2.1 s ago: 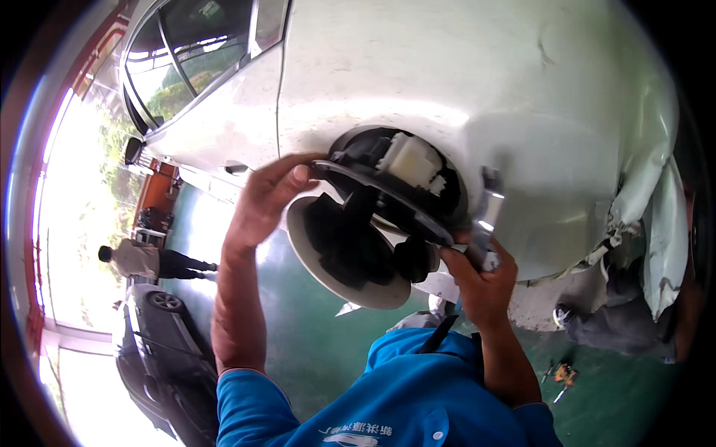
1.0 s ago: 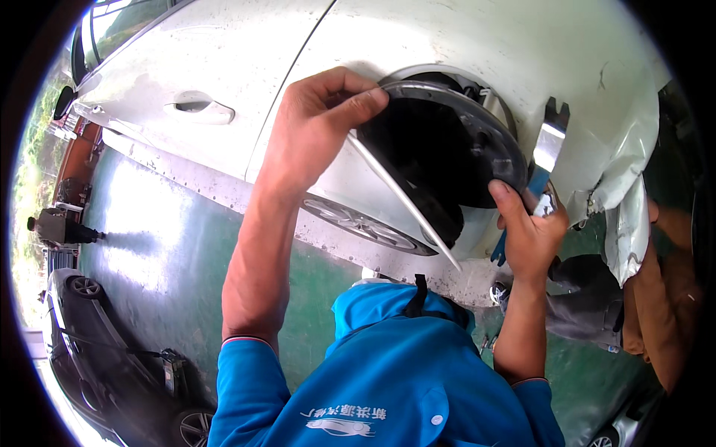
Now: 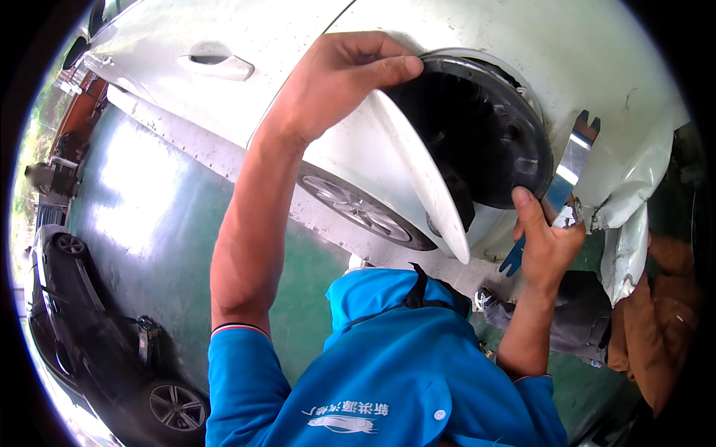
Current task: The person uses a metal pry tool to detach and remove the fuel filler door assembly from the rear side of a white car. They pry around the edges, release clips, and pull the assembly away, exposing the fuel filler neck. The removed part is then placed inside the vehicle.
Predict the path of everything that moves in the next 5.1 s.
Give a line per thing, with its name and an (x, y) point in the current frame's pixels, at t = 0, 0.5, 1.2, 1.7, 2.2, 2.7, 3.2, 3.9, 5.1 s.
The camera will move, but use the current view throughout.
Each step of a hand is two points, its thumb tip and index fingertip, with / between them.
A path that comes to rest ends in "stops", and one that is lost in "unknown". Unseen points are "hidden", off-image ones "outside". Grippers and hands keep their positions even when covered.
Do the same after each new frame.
black fuel filler housing with white door: (464, 143) (461, 155) (427, 150) (413, 140) (407, 139) (444, 149) (437, 159) (449, 156) (449, 151)
metal pry tool with blue grip: (558, 192) (517, 221) (496, 207) (481, 203) (473, 200) (505, 205) (516, 205) (541, 182) (544, 153)
left hand: (413, 69)/(410, 67) (363, 45)/(378, 50) (413, 155)/(405, 150) (411, 143)/(408, 132) (406, 148)/(418, 140) (403, 110)/(427, 91) (393, 109)/(404, 87) (405, 91)/(402, 84) (429, 79)/(434, 61)
right hand: (517, 192)/(525, 188) (485, 207)/(488, 206) (471, 208)/(469, 199) (465, 208)/(462, 183) (461, 204)/(462, 182) (470, 213)/(476, 192) (471, 203)/(484, 183) (486, 181)/(495, 165) (486, 174)/(497, 158)

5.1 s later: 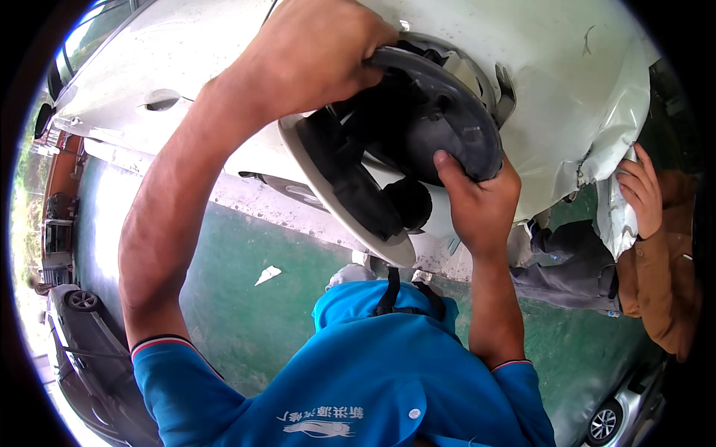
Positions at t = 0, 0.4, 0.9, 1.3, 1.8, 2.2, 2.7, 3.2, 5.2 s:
black fuel filler housing with white door: (397, 140) (402, 133) (392, 130) (403, 143) (398, 143) (382, 132) (385, 136) (385, 130) (383, 147)
metal pry tool with blue grip: (502, 117) (498, 120) (495, 118) (499, 122) (492, 133) (472, 136) (460, 162) (480, 142) (502, 141)
left hand: (357, 74)/(356, 55) (373, 58)/(375, 39) (367, 59)/(371, 42) (377, 61)/(385, 49) (363, 73)/(380, 53) (341, 67)/(370, 42) (336, 81)/(354, 56) (329, 75)/(339, 59) (355, 72)/(350, 60)
right hand: (444, 153)/(453, 133) (442, 146)/(453, 130) (441, 148)/(455, 140) (447, 148)/(458, 130) (445, 149)/(459, 135) (433, 153)/(447, 137) (425, 161)/(441, 156) (439, 144)/(454, 140) (451, 145)/(465, 136)

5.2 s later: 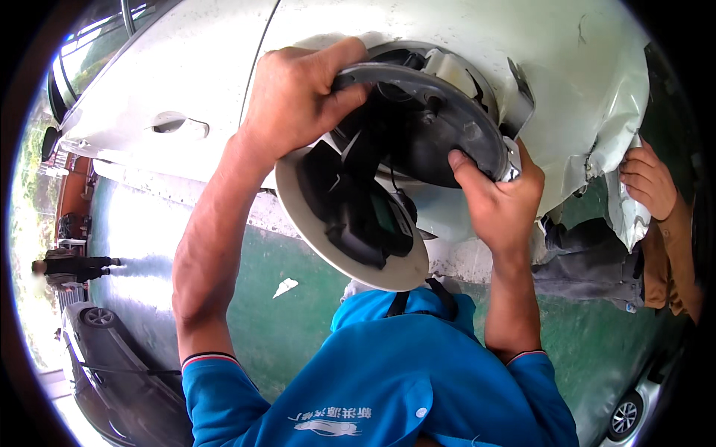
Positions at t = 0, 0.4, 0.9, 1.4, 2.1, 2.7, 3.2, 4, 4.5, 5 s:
black fuel filler housing with white door: (392, 156) (395, 156) (386, 155) (403, 173) (375, 156) (415, 159) (450, 181) (447, 177) (422, 167) (465, 179)
metal pry tool with blue grip: (510, 143) (511, 153) (500, 151) (509, 197) (451, 195) (515, 200) (542, 247) (497, 264) (459, 277) hidden
left hand: (359, 83)/(352, 72) (358, 89)/(357, 74) (349, 85)/(350, 67) (368, 109)/(375, 86) (331, 117)/(317, 108) (371, 129)/(352, 115) (372, 209)/(364, 158) (399, 222)/(368, 151) (396, 221)/(372, 154) (450, 237)/(386, 153)
right hand: (460, 150)/(472, 140) (458, 156)/(476, 156) (454, 154)/(471, 153) (465, 172)/(484, 169) (439, 178)/(451, 174) (475, 191)/(492, 188) (494, 219)/(509, 211) (475, 247)/(511, 225) (423, 247)/(459, 223) (492, 241)/(520, 210)

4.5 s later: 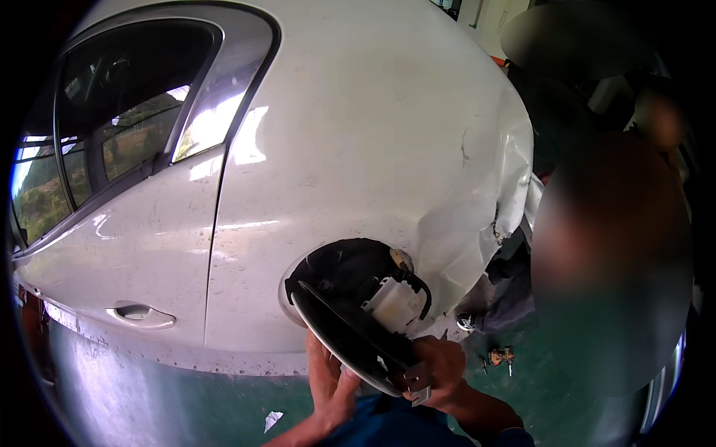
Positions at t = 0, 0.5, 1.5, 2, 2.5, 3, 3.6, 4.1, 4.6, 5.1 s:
black fuel filler housing with white door: (360, 318) (396, 313) (412, 304) (381, 312) (353, 316) (376, 320) (413, 295) (370, 357) (359, 372) (363, 385)
metal pry tool with blue grip: (421, 382) hidden hidden (469, 349) (431, 362) (459, 359) hidden hidden (417, 376) (423, 387)
left hand: (359, 366)/(317, 317) (402, 360)/(329, 318) (379, 360)/(358, 333) (312, 323)/(333, 294) (258, 319)/(302, 308) (277, 347)/(316, 335) (409, 347)/(387, 348) (365, 381)/(342, 381) (337, 364)/(328, 354) (351, 353)/(348, 336)
right hand: (385, 373)/(404, 349) (434, 344)/(446, 312) (461, 342)/(478, 304) (433, 349)/(440, 321) (415, 354)/(415, 325) (440, 353)/(438, 320) (469, 323)/(468, 314) (422, 368)/(412, 349) (401, 386)/(394, 370) (411, 398)/(399, 378)

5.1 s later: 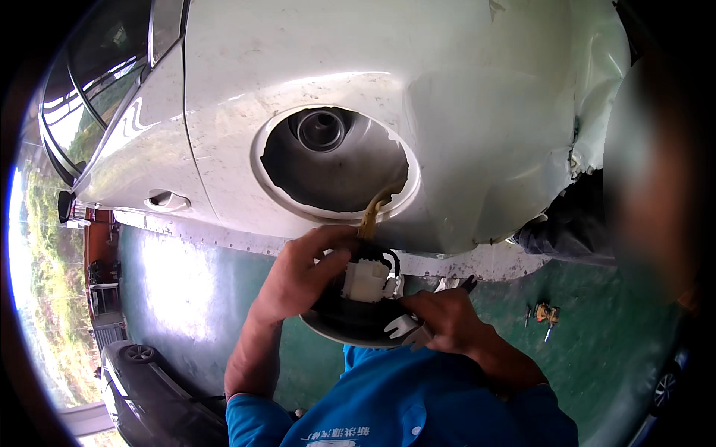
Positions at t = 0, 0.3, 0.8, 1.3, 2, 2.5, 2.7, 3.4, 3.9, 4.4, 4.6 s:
black fuel filler housing with white door: (356, 296) (359, 300) (375, 299) (365, 297) (346, 308) (340, 322) (348, 325) (350, 322) (354, 316) (357, 311) (359, 310)
metal pry tool with blue grip: (427, 324) (430, 327) (424, 340) (381, 349) (435, 272) (430, 280) (440, 278) (437, 282) (444, 282) (443, 288) (441, 290)
left hand: (347, 255)/(354, 234) (365, 255)/(363, 235) (353, 293)/(352, 257) (324, 353)/(335, 317) (283, 305)/(291, 299) (289, 284)/(287, 285) (290, 285)/(294, 285) (308, 277)/(310, 271) (315, 300)/(328, 254) (329, 305)/(345, 251) (328, 310)/(346, 250)
right hand: (412, 331)/(402, 302) (417, 331)/(405, 301) (389, 356)/(386, 322) (347, 349)/(354, 323) (417, 274)/(419, 258) (407, 301)/(396, 279) (414, 297)/(405, 280) (409, 299)/(403, 285) (418, 298)/(412, 281) (420, 303)/(413, 274) (420, 305)/(415, 273)

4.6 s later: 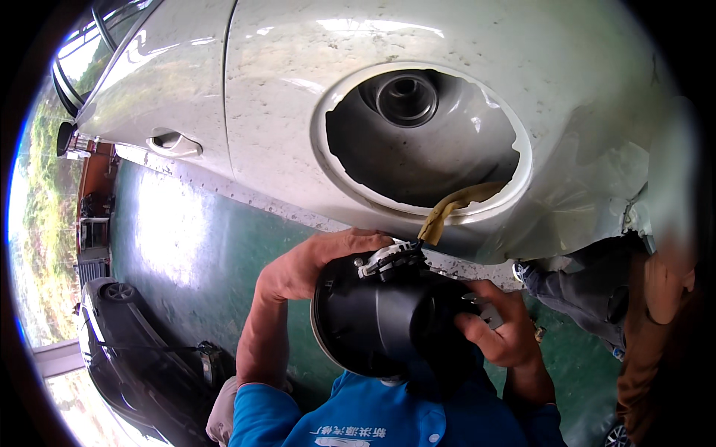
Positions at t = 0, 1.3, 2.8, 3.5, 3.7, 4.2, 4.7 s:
black fuel filler housing with white door: (392, 315) (354, 314) (357, 317) (364, 319) (369, 317) (352, 308) (361, 313)
metal pry tool with blue grip: (483, 311) (479, 285) (471, 353) (500, 296) (476, 282) (443, 287) (440, 284)
left hand: (355, 309)/(386, 243) (358, 259)/(358, 233) (330, 267)/(351, 236) (331, 282)/(376, 236) (328, 279)/(377, 240) (357, 249)/(361, 235) (365, 253)/(365, 237)
right hand: (459, 322)/(459, 285) (472, 292)/(448, 288) (470, 342)/(472, 346) (489, 311)/(494, 288) (470, 298)/(468, 275) (440, 293)/(457, 283) (432, 289)/(451, 280)

